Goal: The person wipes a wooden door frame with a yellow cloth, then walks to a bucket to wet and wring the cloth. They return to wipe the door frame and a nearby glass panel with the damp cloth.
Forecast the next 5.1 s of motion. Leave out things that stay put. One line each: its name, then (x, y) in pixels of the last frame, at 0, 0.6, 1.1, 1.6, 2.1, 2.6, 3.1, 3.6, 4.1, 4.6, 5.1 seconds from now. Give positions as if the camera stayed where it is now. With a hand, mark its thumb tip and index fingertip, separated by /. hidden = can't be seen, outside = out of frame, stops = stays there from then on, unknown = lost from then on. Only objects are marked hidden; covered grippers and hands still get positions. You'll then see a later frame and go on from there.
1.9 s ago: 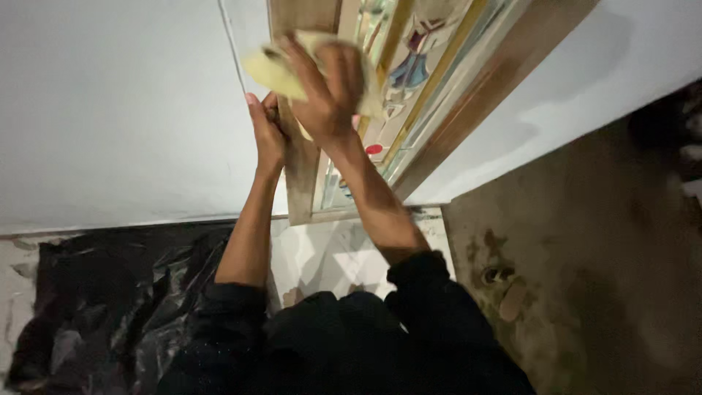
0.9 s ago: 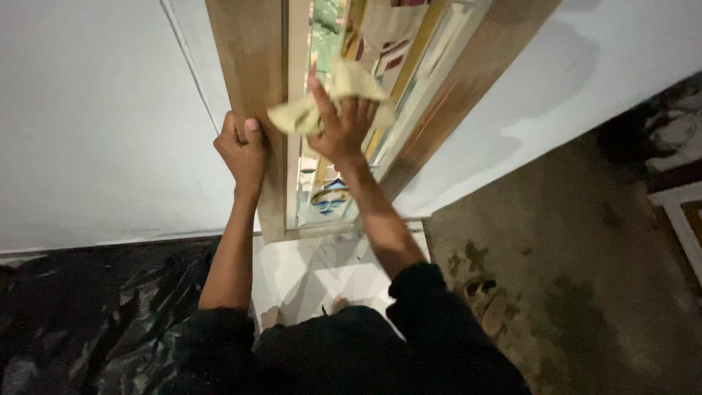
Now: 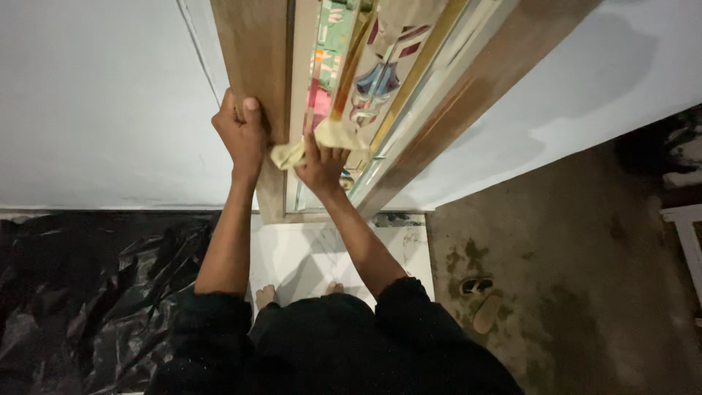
yellow cloth: (320, 143) (335, 102) (328, 110) (328, 113) (328, 115) (327, 118) (324, 121) (320, 166) (339, 109) (352, 98) (335, 165)
left hand: (251, 94)/(253, 97) (252, 94)/(250, 105) (251, 93)/(249, 108) (249, 92)/(249, 106) (249, 93)/(248, 107) (250, 93)/(249, 105) (250, 94)/(250, 104) (250, 92)/(251, 100) (248, 94)/(248, 108) stops
right hand: (299, 151)/(308, 127) (298, 103)/(328, 72) (293, 118)/(323, 91) (292, 121)/(324, 93) (290, 121)/(323, 96) (289, 122)/(323, 99) (289, 126)/(322, 103) (307, 174)/(310, 151) (309, 122)/(337, 93) (320, 101)/(354, 74) (321, 178)/(333, 149)

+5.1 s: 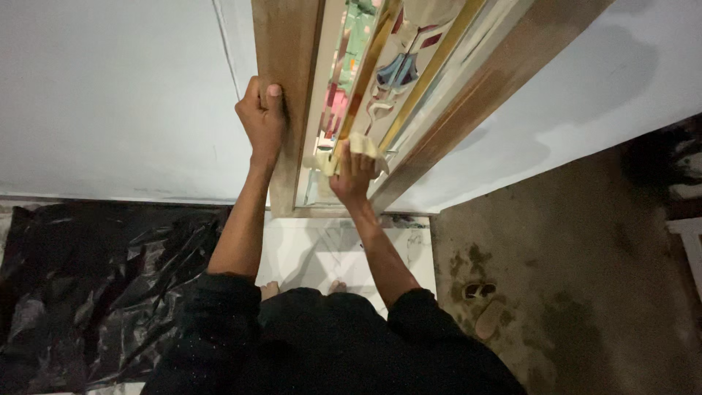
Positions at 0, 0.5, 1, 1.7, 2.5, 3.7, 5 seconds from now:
yellow cloth: (349, 157) (391, 110) (439, 62) (425, 83) (413, 93) (418, 100) (419, 101)
right hand: (335, 169)/(348, 141) (347, 115)/(393, 96) (397, 56)/(455, 27) (391, 82)/(450, 57) (429, 75)/(436, 67) (413, 98)/(425, 78) (416, 90)/(425, 80)

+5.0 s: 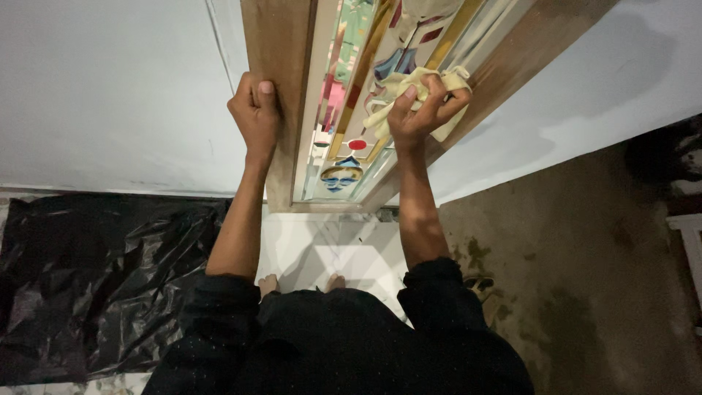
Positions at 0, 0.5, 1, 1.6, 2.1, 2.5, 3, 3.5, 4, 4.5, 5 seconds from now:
yellow cloth: (420, 99) (378, 151) (352, 154) (346, 133) (344, 87) (334, 116) (332, 178) (375, 111) (402, 98) (383, 157) (398, 159)
right hand: (416, 87)/(426, 77) (378, 132)/(389, 129) (349, 139)/(355, 133) (335, 126)/(343, 120) (322, 58)/(330, 44) (323, 99)/(329, 108) (312, 175)/(310, 176) (385, 97)/(390, 92) (415, 88)/(422, 83) (394, 142)/(402, 139) (406, 151)/(422, 146)

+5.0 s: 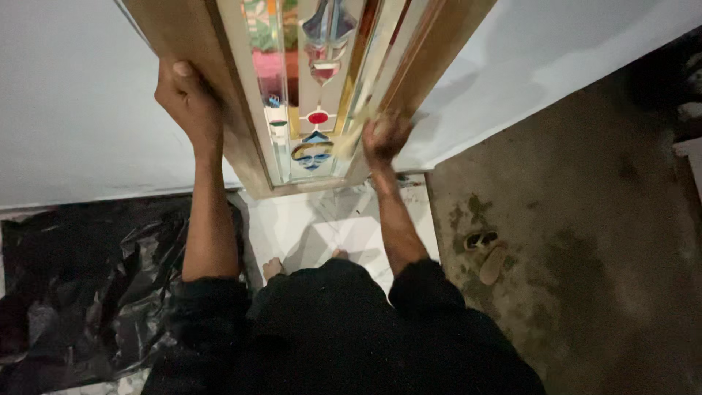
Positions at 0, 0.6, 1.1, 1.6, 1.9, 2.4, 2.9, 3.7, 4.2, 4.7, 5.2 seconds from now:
yellow cloth: (364, 126) (390, 105) (437, 44) (409, 104) (408, 89) (438, 64) (403, 132) (409, 69) (333, 122) (276, 29) (264, 127)
left hand: (180, 65)/(195, 70) (179, 64)/(193, 85) (183, 70)/(195, 84) (187, 65)/(200, 79) (186, 80)/(194, 87) (186, 71)/(190, 92) (184, 68)/(195, 85) (172, 61)/(189, 70) (173, 60)/(187, 69) (171, 61)/(184, 72) (166, 58)/(181, 65)
right hand: (372, 116)/(388, 108) (430, 78)/(445, 72) outside (428, 66)/(433, 55) (425, 67)/(441, 52) (452, 38)/(456, 28) (410, 113)/(430, 95) (389, 85)/(436, 48) (322, 125)/(347, 102) (251, 24)/outside (268, 130)/(259, 123)

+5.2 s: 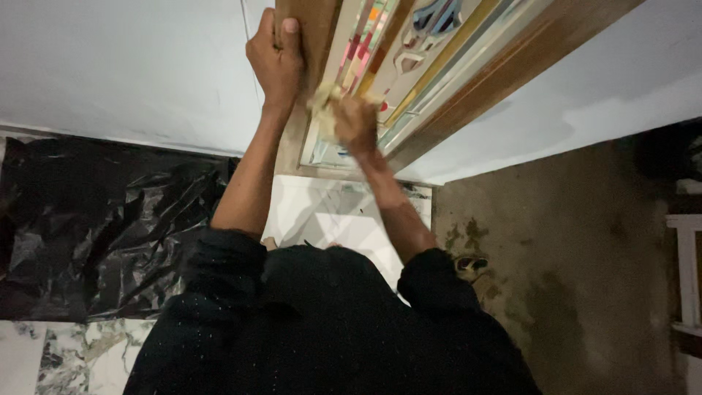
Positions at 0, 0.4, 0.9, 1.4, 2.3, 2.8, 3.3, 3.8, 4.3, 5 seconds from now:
yellow cloth: (335, 106) (341, 117) (451, 32) (423, 80) (459, 42) (427, 83) (407, 114) (429, 76) outside (403, 23)
left hand: (293, 17)/(291, 28) (293, 25)/(291, 43) (294, 23)/(293, 34) (296, 19)/(294, 33) (294, 22)/(292, 32) (295, 20)/(293, 35) (296, 19)/(288, 39) (294, 23)/(292, 33) (291, 21)/(289, 39) (288, 21)/(284, 37)
right hand: (337, 110)/(333, 101) (343, 116)/(342, 114) (419, 64)/(433, 51) (428, 86)/(445, 69) (439, 74)/(456, 57) (415, 96)/(431, 80) (394, 122)/(409, 103) (400, 97)/(430, 77) (405, 3)/outside (401, 55)/(401, 26)

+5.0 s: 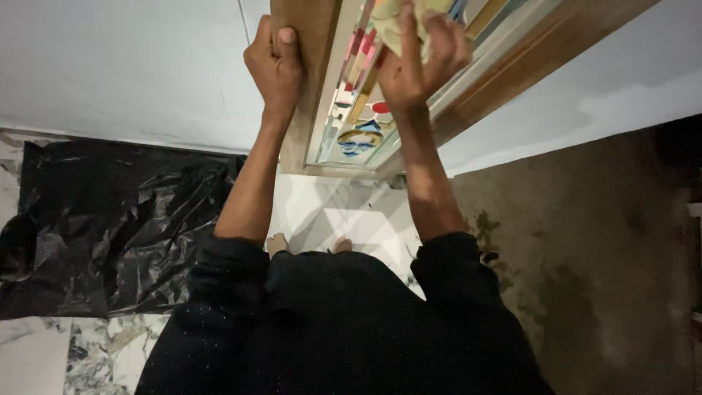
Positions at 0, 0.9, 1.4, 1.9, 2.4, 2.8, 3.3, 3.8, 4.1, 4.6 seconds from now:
yellow cloth: (408, 22) (391, 107) (478, 30) (445, 91) (414, 121) (501, 22) (452, 66) (419, 108) outside (415, 86)
right hand: (407, 55)/(407, 26) (388, 122)/(401, 109) (479, 43)/(504, 20) (442, 112)/(449, 98) (411, 133)/(418, 120) (483, 26)/(500, 21) (451, 67)/(458, 61) (409, 105)/(416, 103) (468, 4)/outside (405, 98)/(414, 90)

